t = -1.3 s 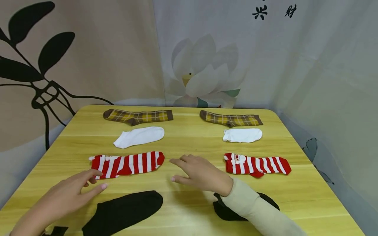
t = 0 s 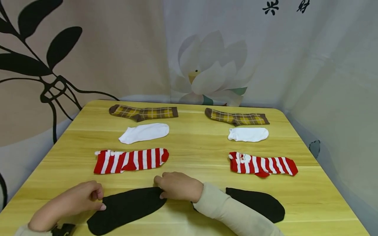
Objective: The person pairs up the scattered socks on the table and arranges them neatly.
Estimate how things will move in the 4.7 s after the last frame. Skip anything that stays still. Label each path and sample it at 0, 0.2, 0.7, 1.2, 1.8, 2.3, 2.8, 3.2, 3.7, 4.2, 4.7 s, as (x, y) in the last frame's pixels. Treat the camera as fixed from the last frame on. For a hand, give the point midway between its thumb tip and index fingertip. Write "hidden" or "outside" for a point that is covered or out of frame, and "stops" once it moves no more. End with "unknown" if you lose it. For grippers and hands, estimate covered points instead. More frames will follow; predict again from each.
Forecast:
black ankle sock: (126, 208) (127, 209) (128, 210) (128, 208) (128, 207) (143, 200) (161, 193) (172, 194) (183, 194) (188, 194) (189, 193)
left hand: (102, 201) (102, 203) (107, 201) (106, 199) (105, 197) (118, 193) (135, 187) (146, 186) (157, 186) (164, 184) (166, 183)
right hand: (157, 193) (156, 194) (153, 195) (154, 195) (157, 194) (169, 187) (186, 182) (196, 182) (206, 183) (210, 183) (210, 183)

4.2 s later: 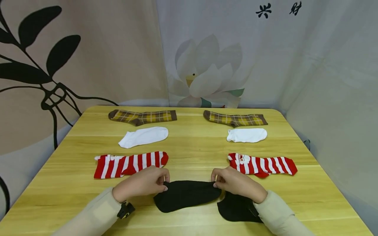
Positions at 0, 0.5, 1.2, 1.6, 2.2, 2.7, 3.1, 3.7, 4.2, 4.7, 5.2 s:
black ankle sock: (188, 195) (188, 194) (188, 193) (188, 194) (188, 196) (180, 188) stops
black ankle sock: (243, 209) (243, 209) (243, 209) (243, 209) (243, 209) (243, 209) (243, 209) (243, 209) (243, 209) (257, 214) (257, 214)
left hand: (164, 186) (166, 186) (168, 186) (166, 186) (173, 186) (200, 183) (212, 191) (226, 200) stops
right hand: (210, 184) (210, 184) (210, 186) (210, 187) (210, 185) (228, 176) (252, 183) (272, 195) (269, 202) (269, 207) (270, 207)

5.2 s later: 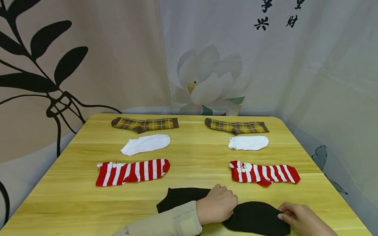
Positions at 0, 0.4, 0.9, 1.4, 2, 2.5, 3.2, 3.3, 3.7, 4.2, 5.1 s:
black ankle sock: (257, 218) (258, 218) (257, 215) (246, 209) (227, 202) (204, 201) (189, 200) (189, 201) (188, 202) (189, 204) (190, 205)
left hand: (228, 211) (228, 211) (228, 208) (222, 200) (202, 194) (182, 193) (165, 194) (165, 195) (165, 196) (167, 197) (167, 199)
right hand: (273, 215) (275, 213) (275, 209) (268, 202) (250, 197) (229, 194) (212, 194) (211, 194) (211, 197) (210, 199) (211, 203)

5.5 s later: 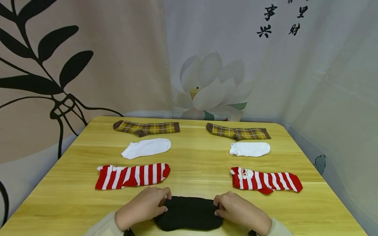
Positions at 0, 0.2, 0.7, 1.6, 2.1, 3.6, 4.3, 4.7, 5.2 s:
red and white striped sock: (133, 176) (133, 176) (133, 176) (133, 176) (133, 176) (132, 177) (143, 170) (163, 167) (183, 167)
left hand: (166, 205) (166, 206) (166, 201) (125, 166) (108, 162) (99, 168) (110, 161) (130, 156) (151, 155)
right hand: (211, 211) (212, 211) (208, 205) (186, 169) (172, 163) (160, 170) (173, 164) (192, 163) (210, 165)

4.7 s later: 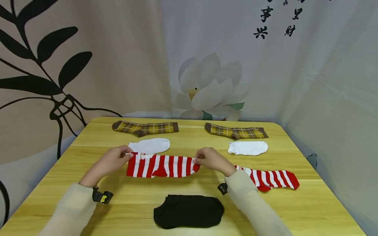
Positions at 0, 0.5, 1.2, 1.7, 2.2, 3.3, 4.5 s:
red and white striped sock: (162, 166) (183, 166) (191, 171) (192, 171) (193, 174) stops
left hand: (130, 156) (151, 154) (160, 161) (160, 163) (169, 155) (213, 158) (232, 166)
right hand: (191, 162) (209, 163) (215, 167) (214, 167) (221, 160) (268, 165) (287, 170)

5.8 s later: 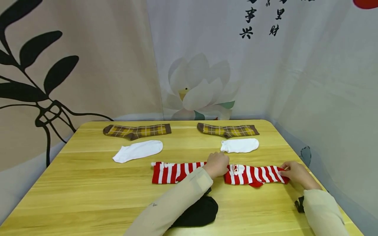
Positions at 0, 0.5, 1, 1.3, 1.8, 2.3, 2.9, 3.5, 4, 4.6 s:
red and white striped sock: (256, 175) (257, 175) (258, 173) (257, 172) (248, 168) (236, 165) (220, 162) (202, 163) (189, 165) (186, 169)
left hand: (221, 168) (223, 167) (225, 165) (225, 161) (217, 157) (204, 155) (189, 153) (171, 153) (157, 157) (155, 162)
right hand: (276, 171) (279, 169) (281, 167) (280, 166) (273, 163) (261, 160) (246, 159) (227, 159) (215, 160) (212, 163)

